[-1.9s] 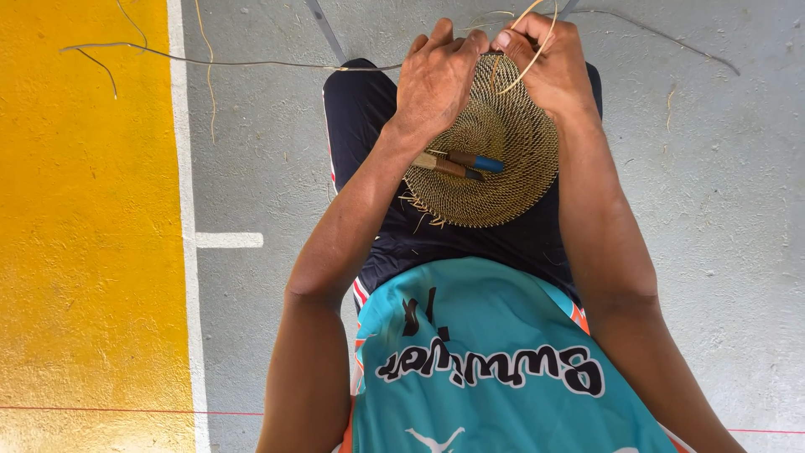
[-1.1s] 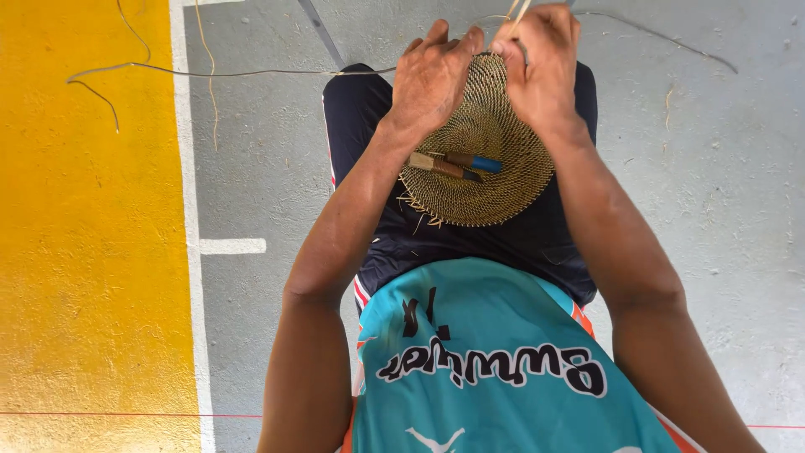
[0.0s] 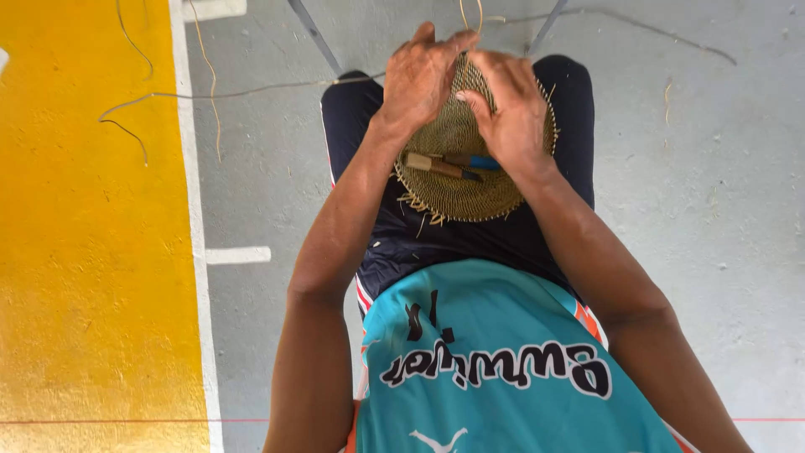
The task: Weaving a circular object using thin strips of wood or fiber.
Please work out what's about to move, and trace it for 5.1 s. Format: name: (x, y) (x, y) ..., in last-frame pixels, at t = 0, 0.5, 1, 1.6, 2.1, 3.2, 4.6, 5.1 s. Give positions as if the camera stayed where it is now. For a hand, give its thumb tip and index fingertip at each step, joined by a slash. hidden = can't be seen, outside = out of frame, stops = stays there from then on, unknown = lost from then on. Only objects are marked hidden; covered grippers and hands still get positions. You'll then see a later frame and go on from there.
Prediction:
pale thin weaving strip: (478, 15) (456, 106) (495, 71) (513, 63) (507, 49) (476, 33) (538, 58) (527, 86)
long dark core strand: (245, 92) (248, 98) (239, 92) (236, 99) (236, 96) (246, 98) (304, 18) (228, 70)
left hand: (448, 59)/(470, 33) (436, 46)/(460, 25) (447, 56)/(464, 26) (448, 59)/(463, 35) (450, 58)/(460, 34) (451, 54)/(445, 46) (469, 69)/(449, 29) (453, 81)/(424, 64)
right hand: (457, 89)/(470, 61) (440, 167)/(427, 155) (490, 25)/(484, 1) (482, 30)/(482, 23) (476, 40)/(478, 17) (454, 114)/(462, 118) (499, 61)/(515, 57) (500, 77)/(513, 66)

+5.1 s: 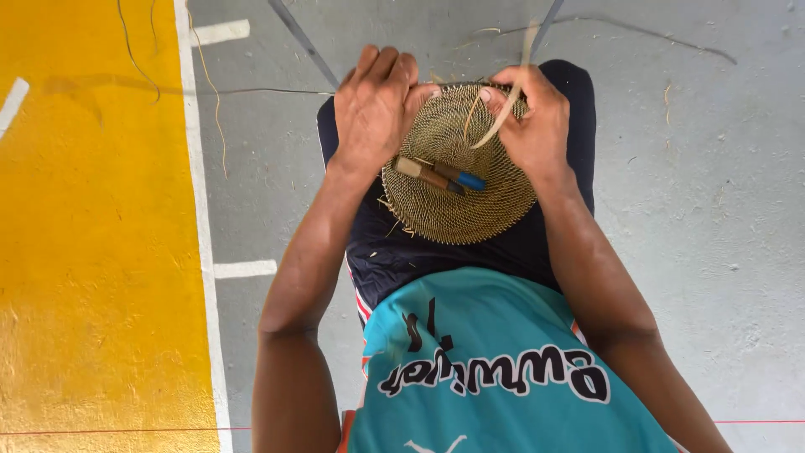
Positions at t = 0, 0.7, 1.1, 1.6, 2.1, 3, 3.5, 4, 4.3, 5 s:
round woven basket: (460, 162) (469, 154) (465, 152) (469, 148) (470, 150) (470, 151) (468, 151) (467, 152) (464, 153) (457, 154)
pale thin weaving strip: (513, 94) (506, 94) (521, 89) (519, 40) (502, 72) (532, 65) (515, 58) (519, 54) (518, 57) (485, 45)
long dark core strand: (214, 92) (199, 123) (210, 87) (214, 86) (213, 98) (217, 117) (220, 115) (233, 111) (227, 85) (242, 77)
left hand: (438, 92)/(408, 77) (446, 105)/(427, 90) (441, 82)/(434, 70) (448, 67)/(445, 60) (450, 71)/(441, 53) (455, 76)/(441, 60) (451, 73)/(439, 55) (451, 73)/(441, 61) (452, 71)/(447, 55) (455, 64)/(447, 62)
right hand: (486, 86)/(498, 75) (470, 80)/(499, 75) (488, 93)/(502, 52) (569, 11)/(589, 43) (506, 30)/(504, 23) (494, 46)/(492, 51) (482, 54)/(480, 58) (487, 70)/(498, 70) (485, 74)/(495, 74) (476, 79)/(475, 74)

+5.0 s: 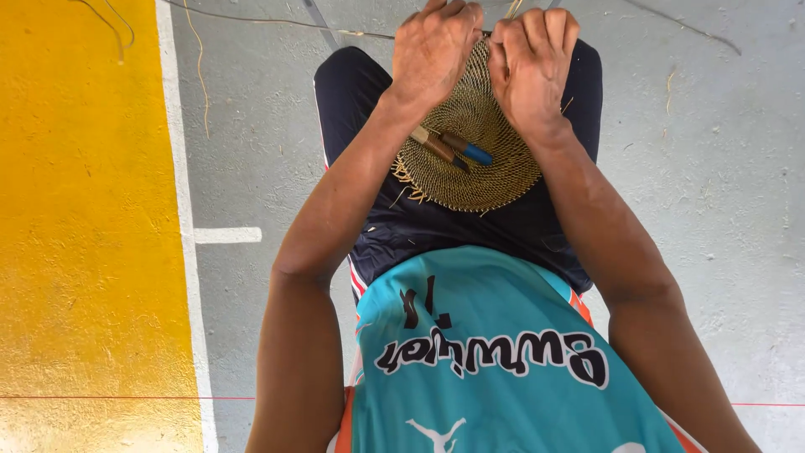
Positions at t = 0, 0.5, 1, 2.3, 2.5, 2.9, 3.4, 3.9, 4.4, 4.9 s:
round woven basket: (470, 126) (478, 130) (479, 124) (475, 126) (476, 125) (479, 124) (475, 125) (475, 125) (437, 116) (435, 119)
pale thin weaving strip: (513, 9) (515, 13) (543, 64) (530, 33) (527, 32) (520, 28) (516, 22) (515, 22) outside outside
long dark core strand: (245, 19) (238, 25) (232, 47) (220, 41) (221, 48) (223, 38) (235, 16) outside (297, 23) (301, 26)
left hand: (477, 28)/(468, 26) (479, 34)/(464, 33) (462, 36)/(461, 27) (457, 43)/(465, 26) (458, 40)/(467, 25) (460, 39)/(467, 26) (469, 32)/(466, 30) (472, 32)/(470, 30) (455, 29)/(452, 22) (458, 37)/(458, 36)
right hand: (499, 46)/(499, 40) (486, 59)/(483, 57) (565, 7)/outside (508, 3)/(509, 5) (498, 19)/(500, 15) (496, 21)/(500, 38) (531, 58)/(534, 55) (537, 65)/(541, 59) (501, 169)/(517, 110) (498, 170)/(515, 117)

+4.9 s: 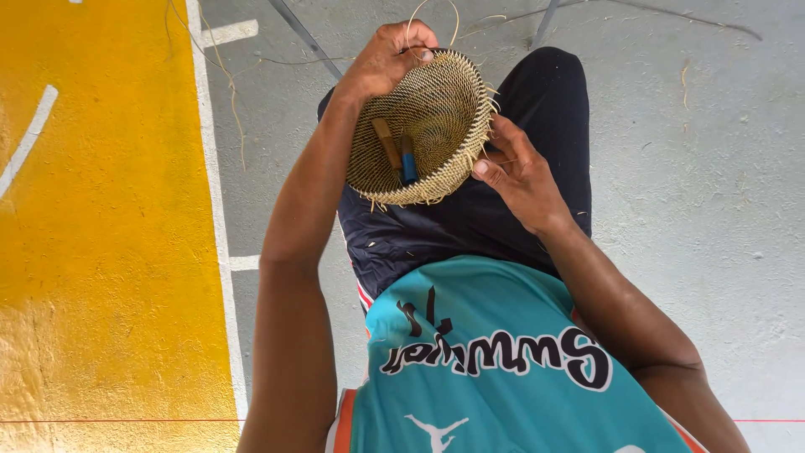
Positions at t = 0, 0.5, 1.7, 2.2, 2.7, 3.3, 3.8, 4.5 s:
round woven basket: (419, 128) (431, 133) (448, 153) (451, 159) (449, 157) (457, 148) (451, 146) (451, 155)
pale thin weaving strip: (430, 10) (465, 28) (509, 75) (531, 87) (503, 47) (483, 45) (469, 44) (478, 53)
long dark core strand: (296, 63) (292, 54) (389, 38) (389, 38) (344, 45) (355, 60) (357, 61) (321, 67)
left hand: (435, 54)/(435, 53) (442, 59)/(441, 56) (473, 68)/(469, 67) (483, 78)/(482, 71) (460, 72)/(474, 53) (460, 58)/(480, 43) (456, 54)/(467, 45) (457, 63)/(449, 51)
right hand: (475, 166)/(491, 117) (508, 158)/(510, 129) (517, 128)/(546, 142) (509, 107)/(512, 98) (478, 86)/(483, 76) (475, 47)/(479, 48) (478, 76)/(478, 66) (446, 121)/(462, 92)

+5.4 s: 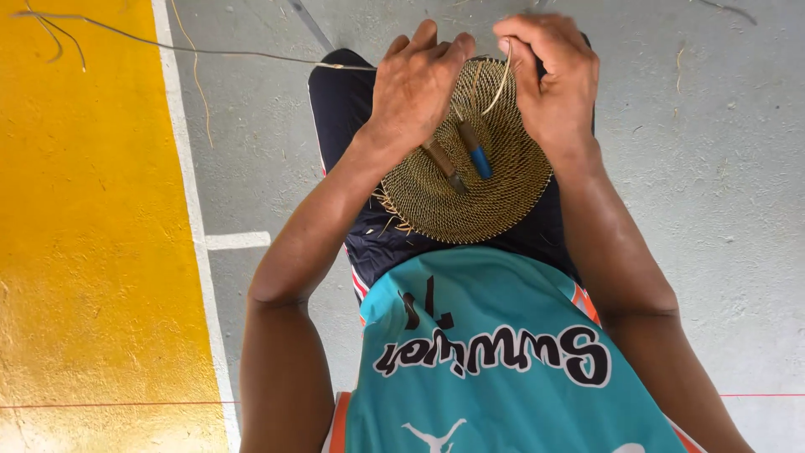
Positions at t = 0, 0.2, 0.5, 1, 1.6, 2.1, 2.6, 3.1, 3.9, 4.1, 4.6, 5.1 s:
pale thin weaving strip: (503, 78) (530, 61) (530, 61) (516, 72) (491, 16) (472, 107) (494, 68) (514, 56) (489, 26) (483, 19) (473, 54) (513, 52)
long dark core strand: (208, 52) (212, 54) (223, 55) (225, 51) (236, 42) (220, 46) (210, 53) (215, 59) (225, 61) (223, 56) (224, 58) (220, 74)
right hand: (516, 34)/(507, 19) (499, 28)/(504, 19) (497, 35)/(503, 25) (486, 53)/(485, 55) (467, 71)/(471, 70) (458, 158)/(452, 159) (505, 25)/(495, 11) (486, 33)/(488, 24) (468, 93)/(474, 80) (464, 76)/(470, 74) (462, 107)/(458, 101) (506, 69)/(532, 34)

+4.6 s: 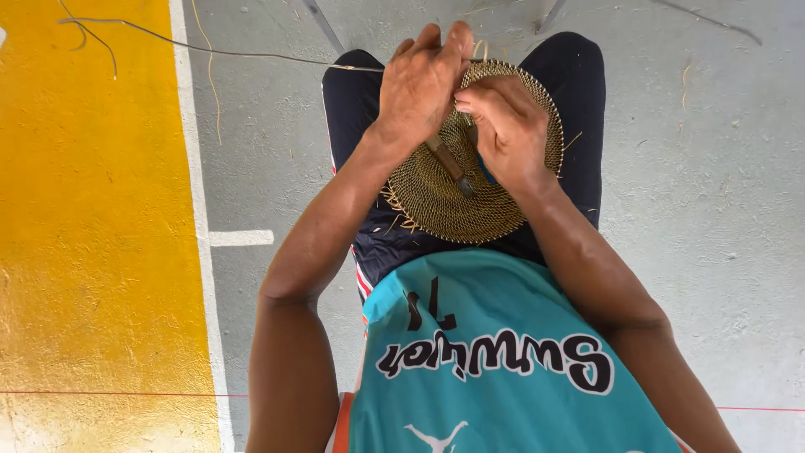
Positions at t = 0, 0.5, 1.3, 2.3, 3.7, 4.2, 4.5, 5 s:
pale thin weaving strip: (479, 53) (519, 51) (507, 58) (522, 108) (510, 106) (498, 53) (489, 19) (467, 92)
long dark core strand: (233, 53) (228, 69) (216, 73) (286, 67) (223, 135) (218, 105) (217, 70) (211, 77)
left hand: (461, 56)/(456, 37) (445, 66)/(461, 44) (456, 68)/(474, 22) (476, 100)/(437, 81) (445, 98)/(449, 72) (444, 72)/(449, 50) (455, 63)/(453, 52) (462, 65)/(446, 53)
right hand: (468, 105)/(464, 99) (512, 68)/(539, 33) (486, 34)/(487, 31) (512, 96)/(520, 90) (506, 88)/(511, 78) (479, 115)/(479, 98) (473, 72)/(481, 71) (458, 103)/(461, 85)

